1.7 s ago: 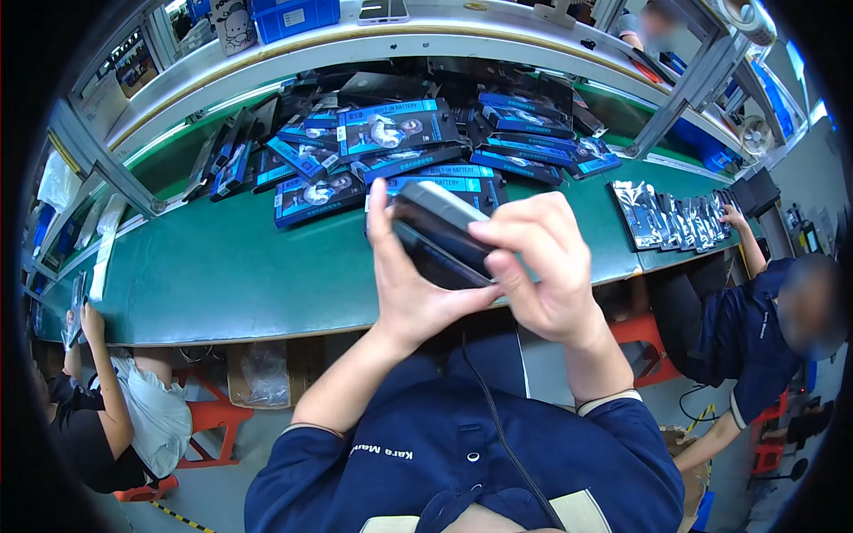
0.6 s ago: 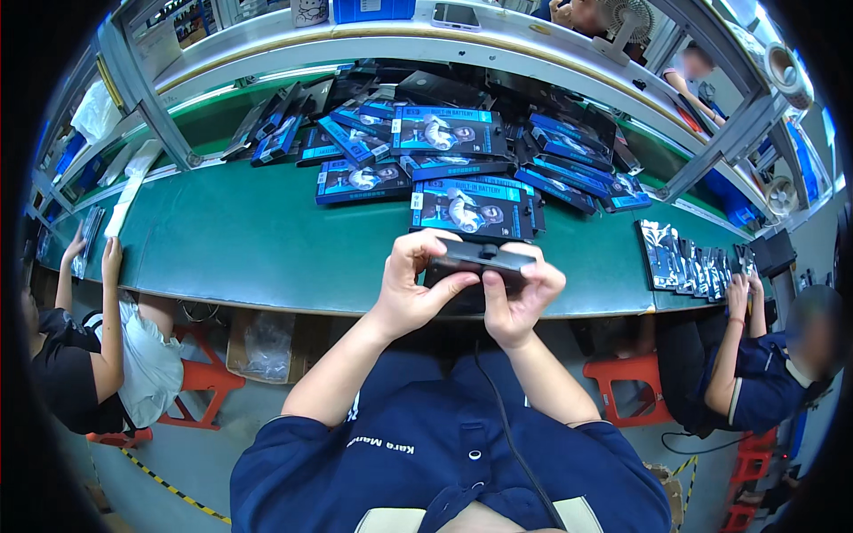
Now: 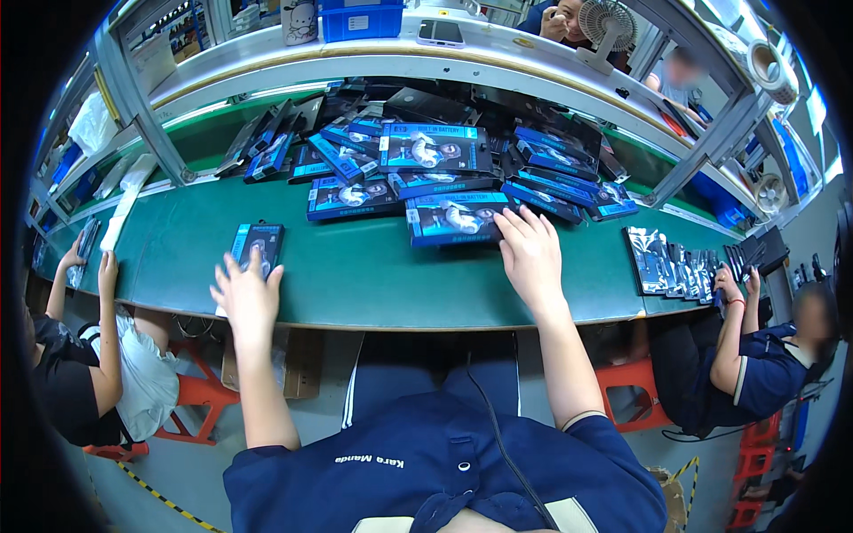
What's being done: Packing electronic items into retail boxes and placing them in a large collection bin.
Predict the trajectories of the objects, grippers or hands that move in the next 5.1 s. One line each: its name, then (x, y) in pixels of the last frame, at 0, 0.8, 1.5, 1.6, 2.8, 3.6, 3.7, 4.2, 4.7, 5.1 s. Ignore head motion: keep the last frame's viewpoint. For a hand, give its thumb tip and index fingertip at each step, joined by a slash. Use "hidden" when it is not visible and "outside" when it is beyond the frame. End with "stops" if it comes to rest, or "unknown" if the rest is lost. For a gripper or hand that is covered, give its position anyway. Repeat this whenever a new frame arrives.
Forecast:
blue and black battery box: (253, 260) (154, 245) (154, 245) (154, 245) hidden hidden hidden hidden hidden hidden
blue and black battery box: (460, 220) (450, 280) (487, 281) (491, 282) (483, 275) (473, 273) (474, 277) (447, 284) (253, 274) (253, 274)
blue and black battery box: hidden (477, 218) (477, 218) (477, 218) (477, 218) (477, 218) (477, 218) (477, 218) (467, 249) (486, 298)
black tray with bagged battery: hidden (636, 301) (599, 273) (597, 275) (524, 254) hidden hidden hidden hidden hidden
left hand: (280, 279)/(249, 248) (460, 312)/(483, 273) (494, 331)/(504, 232) (494, 330)/(504, 232) (515, 315)/(467, 202) (462, 259)/(440, 251) (462, 260)/(441, 253) (446, 360)/(443, 257) (366, 304)/(339, 246) (459, 314)/(479, 280)
right hand: (503, 241)/(502, 216) (645, 310)/(642, 318) (601, 294)/(615, 266) (611, 290)/(627, 262) (526, 267)/(541, 232) (492, 271)/(521, 262) (476, 289)/(518, 275) (473, 253)/(482, 232) (503, 286)/(496, 261) (651, 266)/(663, 270)

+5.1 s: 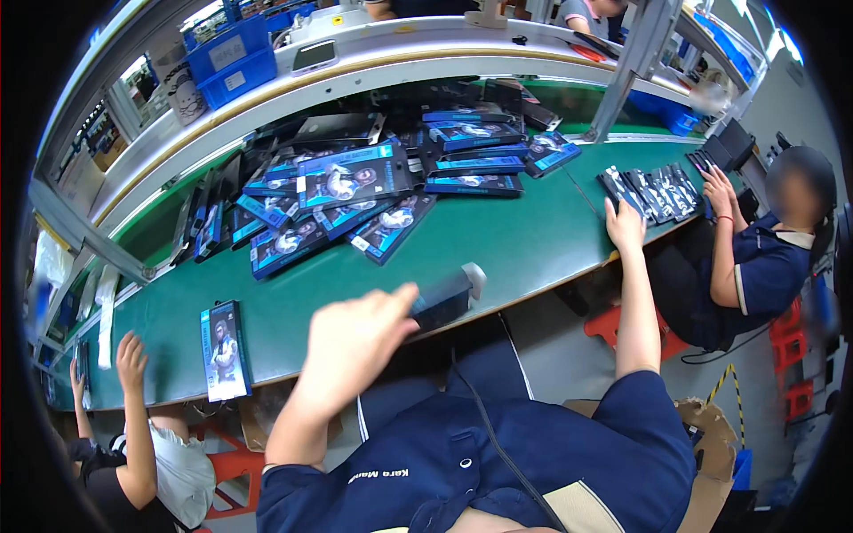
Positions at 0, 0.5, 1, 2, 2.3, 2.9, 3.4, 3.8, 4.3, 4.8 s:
blue and black battery box: (420, 309) (394, 320) (396, 325) (373, 303) (375, 295) (238, 325) (224, 361) stops
blue and black battery box: (352, 179) (352, 179) (352, 179) (352, 179) (352, 179) (343, 180) (417, 325) (398, 309) (416, 299) (363, 336)
black tray with bagged battery: (621, 193) (533, 253) (488, 256) hidden hidden hidden hidden hidden hidden hidden
black tray with bagged battery: hidden hidden hidden hidden hidden hidden hidden (620, 208) (517, 265) (500, 281)
left hand: (407, 329)/(412, 291) (441, 331)/(420, 264) (442, 357)/(386, 234) (392, 285)/(349, 269) (372, 275)/(343, 262) (284, 352)/(229, 315) (410, 370)/(420, 328) (421, 328)/(405, 284) (466, 331)/(434, 251) (445, 358)/(396, 238)
right hand: (606, 200)/(621, 200) (568, 254)/(588, 228) (532, 246)/(567, 183) (416, 278)/(420, 253) (410, 268)/(421, 259) (370, 226)/(358, 169) (552, 204)/(556, 182) (636, 217)/(656, 221) (545, 252)/(556, 221) (534, 255)/(556, 182)

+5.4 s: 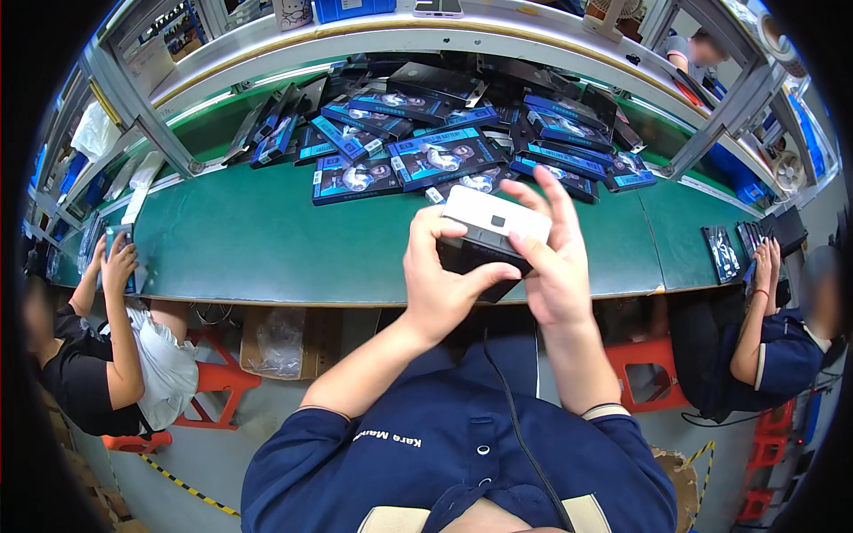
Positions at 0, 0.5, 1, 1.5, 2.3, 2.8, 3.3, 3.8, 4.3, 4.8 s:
blue and black battery box: (486, 247) (485, 246) (280, 238) (263, 250) stops
blue and black battery box: (444, 156) (444, 156) (444, 155) (433, 249) (435, 286) (432, 274) (474, 273) (504, 231) (483, 236) (399, 241)
black tray with bagged battery: (720, 253) (720, 253) (720, 253) (720, 253) (672, 276) (561, 272) (593, 260) hidden hidden hidden
left hand: (510, 268)/(451, 228) (469, 242)/(447, 226) (312, 271)/(276, 233) (439, 333)/(461, 284) (459, 290)/(470, 254) (469, 323)/(481, 253) (506, 324)/(517, 197) (543, 280)/(461, 189) (480, 212)/(459, 207) (419, 302)/(387, 202)
right hand: (520, 230)/(528, 186) (482, 251)/(526, 239) (455, 219)/(468, 152) (620, 234)/(642, 217) (681, 289)/(686, 297) (584, 272)/(600, 254) (629, 263)/(655, 231) (544, 254)/(548, 234) (523, 222)/(543, 216) (406, 241)/(433, 186)

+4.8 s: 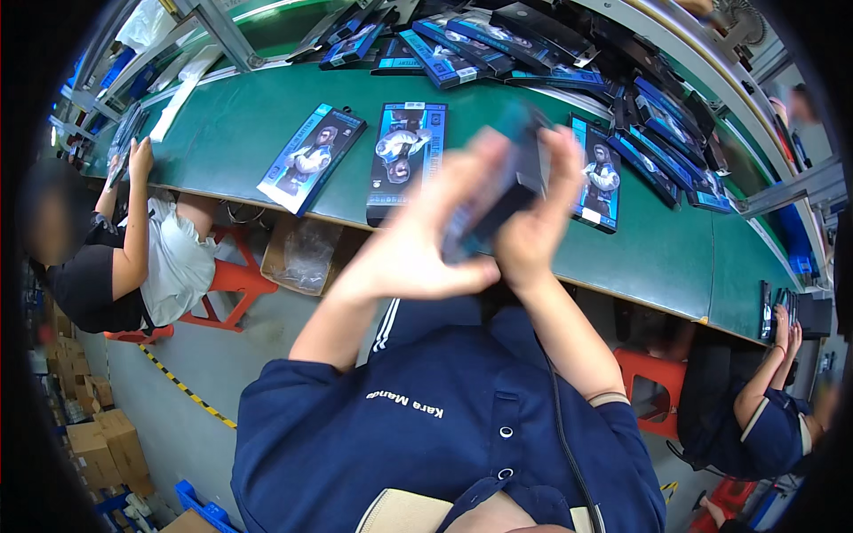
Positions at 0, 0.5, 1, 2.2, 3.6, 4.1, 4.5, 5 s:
blue and black battery box: (496, 184) (259, 160) (184, 137) stops
blue and black battery box: (405, 160) (475, 183) (519, 187) (536, 252) (500, 206) (280, 154) stops
black tray with bagged battery: hidden (751, 280) (698, 276) (667, 270) hidden hidden hidden hidden
bunch of blue and black battery boxes: hidden hidden (733, 269) (733, 269) (733, 269) (733, 269) (724, 272) (537, 217)
left hand: (485, 256)/(477, 135) (370, 197)/(370, 127) (489, 191)/(513, 164) (561, 298)/(616, 157) (500, 275)/(497, 173) (397, 169)/(388, 130) (520, 222)/(528, 195) (528, 268)/(497, 193)
right hand: (488, 185)/(534, 133) (534, 243)/(518, 224) (697, 297)/(705, 298) (704, 268)/(733, 235) (584, 204)/(624, 186) (617, 212)/(615, 213) (733, 273)/(745, 272) (544, 256)/(538, 219)

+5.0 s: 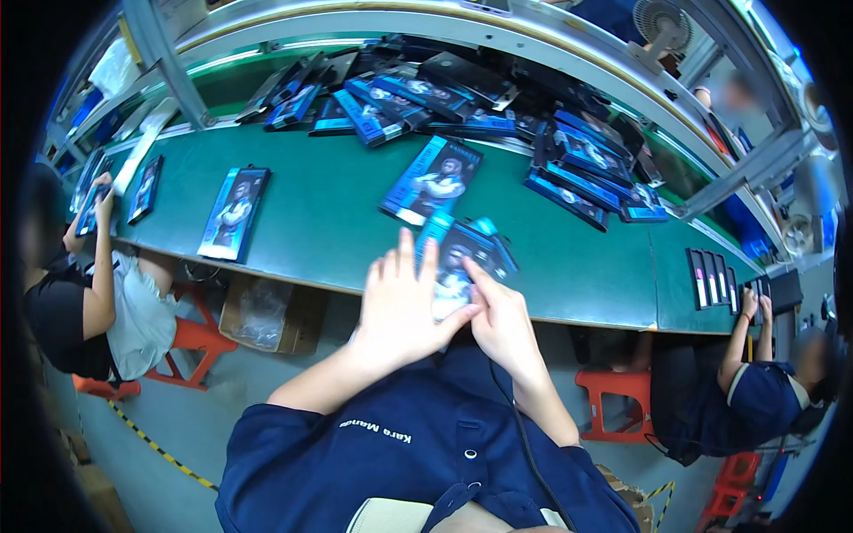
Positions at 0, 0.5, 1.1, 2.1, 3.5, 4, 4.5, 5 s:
blue and black battery box: (432, 180) (432, 180) (337, 166) (467, 172) stops
bunch of blue and black battery boxes: (462, 260) (299, 223) (273, 225) (191, 185) (202, 184) stops
left hand: (461, 309)/(426, 241) (287, 274)/(267, 202) (266, 281)/(260, 210) (218, 195)/(193, 167) unknown
right hand: (477, 296)/(468, 262) (405, 259)/(397, 243) (348, 217)/(354, 189) (492, 213)/(492, 204) unknown

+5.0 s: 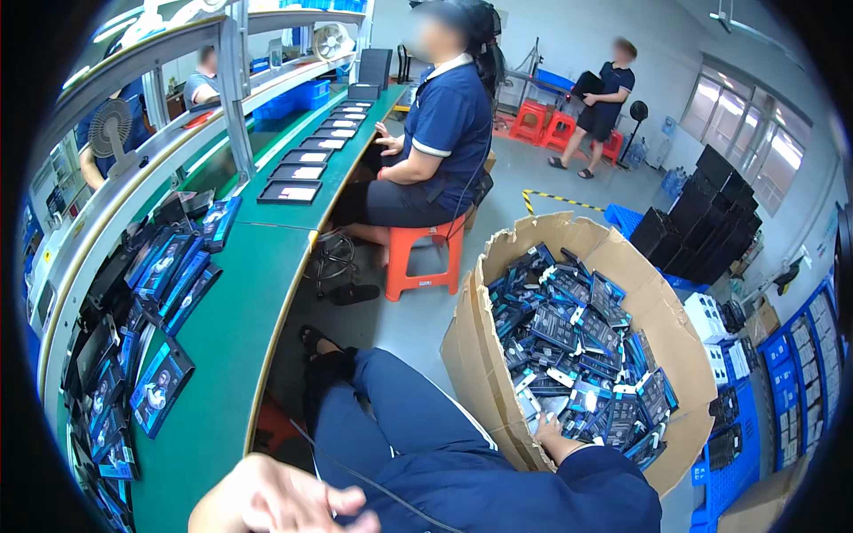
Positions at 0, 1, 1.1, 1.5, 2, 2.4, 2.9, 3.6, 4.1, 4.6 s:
large cardboard bin of packages: (580, 353) (580, 353) (580, 353) (580, 353) (580, 353) (554, 314) (526, 326) (534, 332) (514, 333) (533, 333)
left hand: (352, 495)/(351, 495) (284, 464)/(286, 459) (245, 502)/(254, 495) (209, 523)/(207, 516) (206, 527)/(203, 519) (203, 531)/(201, 524) (211, 532)/(209, 521) (202, 527)/(201, 518) outside/(206, 522) (206, 532)/(203, 522)
right hand: (524, 439)/(540, 412) (548, 422)/(561, 422) (558, 399)/(569, 402) (651, 298)/(655, 299) (670, 287)/(686, 289) (657, 302)/(666, 302) (625, 337)/(629, 339) (642, 318)/(651, 310) (618, 348)/(623, 350) (627, 327)/(632, 328)

